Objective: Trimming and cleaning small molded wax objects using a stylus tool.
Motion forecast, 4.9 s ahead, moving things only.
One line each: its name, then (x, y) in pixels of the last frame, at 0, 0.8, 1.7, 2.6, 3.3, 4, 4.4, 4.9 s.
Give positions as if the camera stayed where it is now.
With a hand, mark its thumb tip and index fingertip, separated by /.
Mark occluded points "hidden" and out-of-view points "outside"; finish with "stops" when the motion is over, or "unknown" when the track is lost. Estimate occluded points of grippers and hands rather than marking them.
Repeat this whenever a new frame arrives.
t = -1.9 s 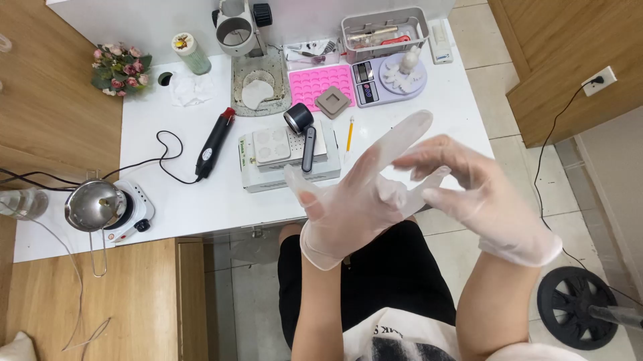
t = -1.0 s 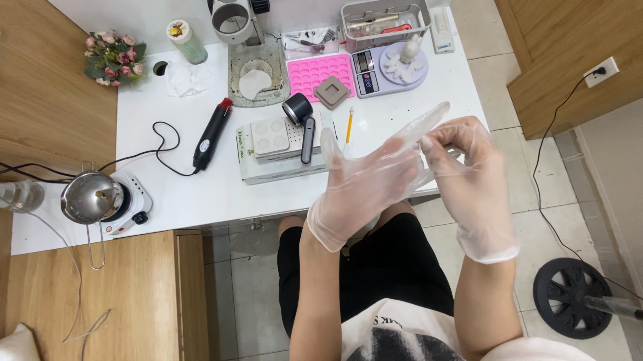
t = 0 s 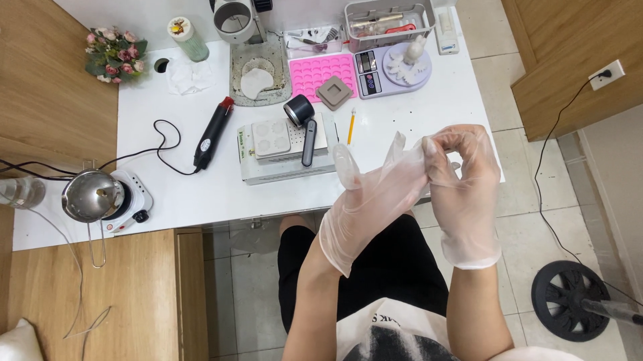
left hand: (399, 185)/(419, 145) (390, 198)/(424, 159) (423, 211)/(438, 163) (408, 202)/(418, 155) (388, 222)/(416, 165) (354, 226)/(411, 157) (417, 204)/(410, 156) (415, 199)/(404, 156)
right hand: (425, 144)/(432, 149) (434, 145)/(440, 152) (443, 153)/(449, 162) (434, 161)/(439, 165) (422, 172)/(417, 155) (430, 174)/(429, 165) (431, 182)/(434, 181) (437, 184)/(435, 169)

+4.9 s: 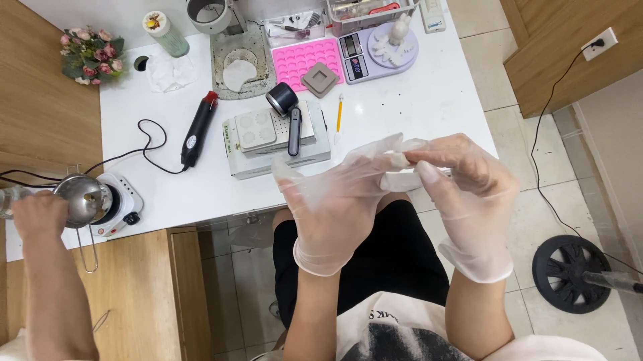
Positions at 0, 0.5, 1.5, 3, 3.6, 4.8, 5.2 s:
left hand: (400, 184)/(387, 140) (402, 185)/(392, 142) (382, 173)/(378, 126) (323, 161)/(389, 126) (314, 183)/(388, 147) (275, 158)/(355, 135) (271, 155)/(339, 134)
right hand: (421, 167)/(417, 152) (410, 168)/(416, 157) (405, 151)/(401, 126) (416, 139)/(412, 143) (408, 147)/(406, 147) (427, 132)/(423, 138) (419, 138)/(410, 137)

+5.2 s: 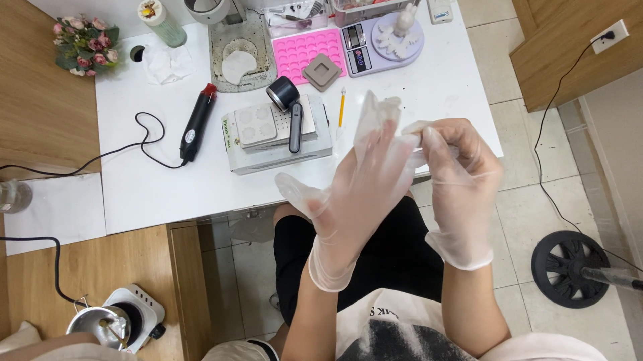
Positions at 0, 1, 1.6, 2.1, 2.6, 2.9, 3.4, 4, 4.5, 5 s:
left hand: (275, 151)/(345, 131) (282, 119)/(278, 97) (271, 80)/(290, 37) (263, 64)/(323, 11) (268, 86)/(359, 47) (335, 129)/(402, 114) (265, 151)/(364, 114) (383, 168)/(403, 126) (345, 196)/(385, 146) (277, 187)/(371, 138)
right hand: (427, 136)/(418, 135) (338, 182)/(341, 167) (337, 193)/(346, 191) (339, 219)/(350, 216) (401, 208)/(412, 208) (445, 102)/(455, 108) (422, 168)/(419, 152) (419, 165)/(424, 166) (428, 163)/(434, 166) (423, 170)/(428, 160)

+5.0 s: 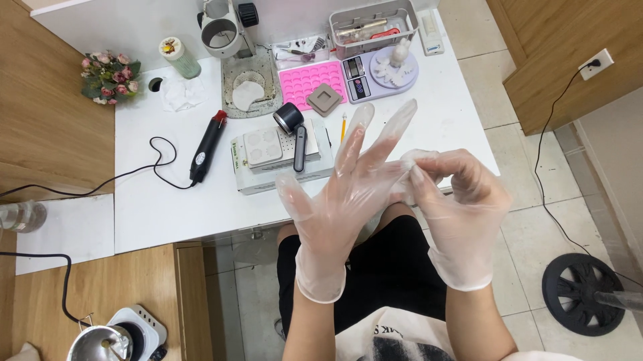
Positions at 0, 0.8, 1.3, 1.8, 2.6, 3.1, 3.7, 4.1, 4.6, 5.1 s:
left hand: (275, 186)/(361, 141) (271, 242)/(339, 124) (308, 238)/(322, 126) (257, 256)/(320, 128) (258, 234)/(307, 116) (378, 160)/(334, 120) (320, 194)/(334, 126) (245, 222)/(316, 135) (250, 157)/(271, 108) (271, 107)/(305, 70)
right hand: (411, 173)/(416, 164) (415, 171)/(417, 152) (418, 157)/(425, 148) (408, 172)/(406, 153) (390, 175)/(394, 146) (462, 137)/(461, 128) (393, 174)/(392, 161) (421, 159)/(423, 134) (347, 260)/(350, 221) (343, 236)/(354, 237)

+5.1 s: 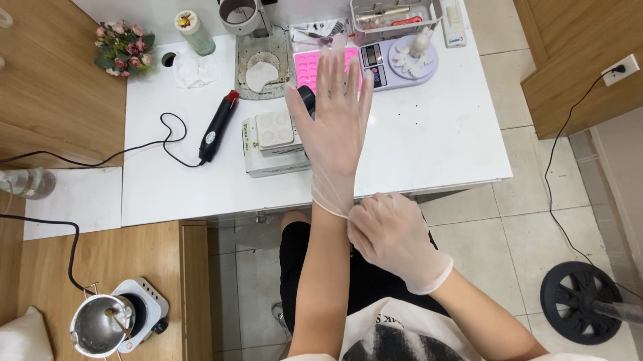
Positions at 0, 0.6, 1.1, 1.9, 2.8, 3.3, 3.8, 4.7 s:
left hand: (286, 88)/(323, 52) (361, 67)/(322, 41) (377, 73)/(328, 32) (385, 50)/(339, 35) (172, 19)/outside (380, 46)/outside (373, 29)/outside (289, 125)/(272, 99)
right hand: (351, 223)/(363, 224) (364, 205)/(379, 202) (367, 189)/(377, 197) (375, 202)/(371, 190) (326, 208)/(337, 209) (332, 30)/outside (360, 34)/outside (296, 125)/(318, 106)

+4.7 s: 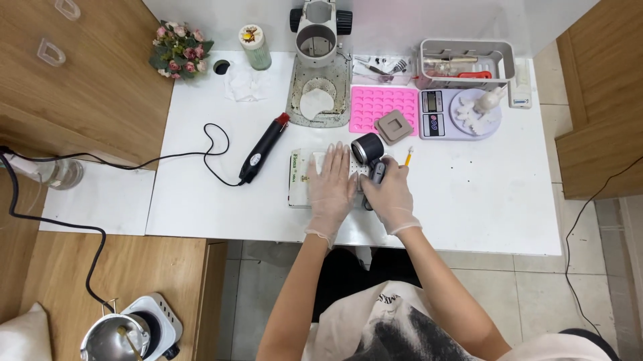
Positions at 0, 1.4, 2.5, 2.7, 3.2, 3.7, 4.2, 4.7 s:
white square silicone mold: (330, 168) (341, 175) (437, 185) (419, 184) (394, 183) (398, 178) stops
black handheld device with round head and gray handle: (374, 162) (458, 191) (471, 244) (471, 244) hidden hidden hidden hidden
left hand: (354, 173)/(342, 144) (361, 181)/(316, 162) (409, 174)/(405, 146) (414, 177)/(414, 157) (382, 169)/(378, 149) (388, 166)/(385, 147) (386, 167)/(385, 149) (393, 163)/(393, 149)
right hand: (362, 176)/(387, 158) (457, 193)/(485, 188) (501, 146)/(460, 152) (483, 148)/(461, 160) (406, 196)/(434, 161) (407, 176)/(435, 142) (406, 176)/(428, 138) (416, 163)/(426, 137)

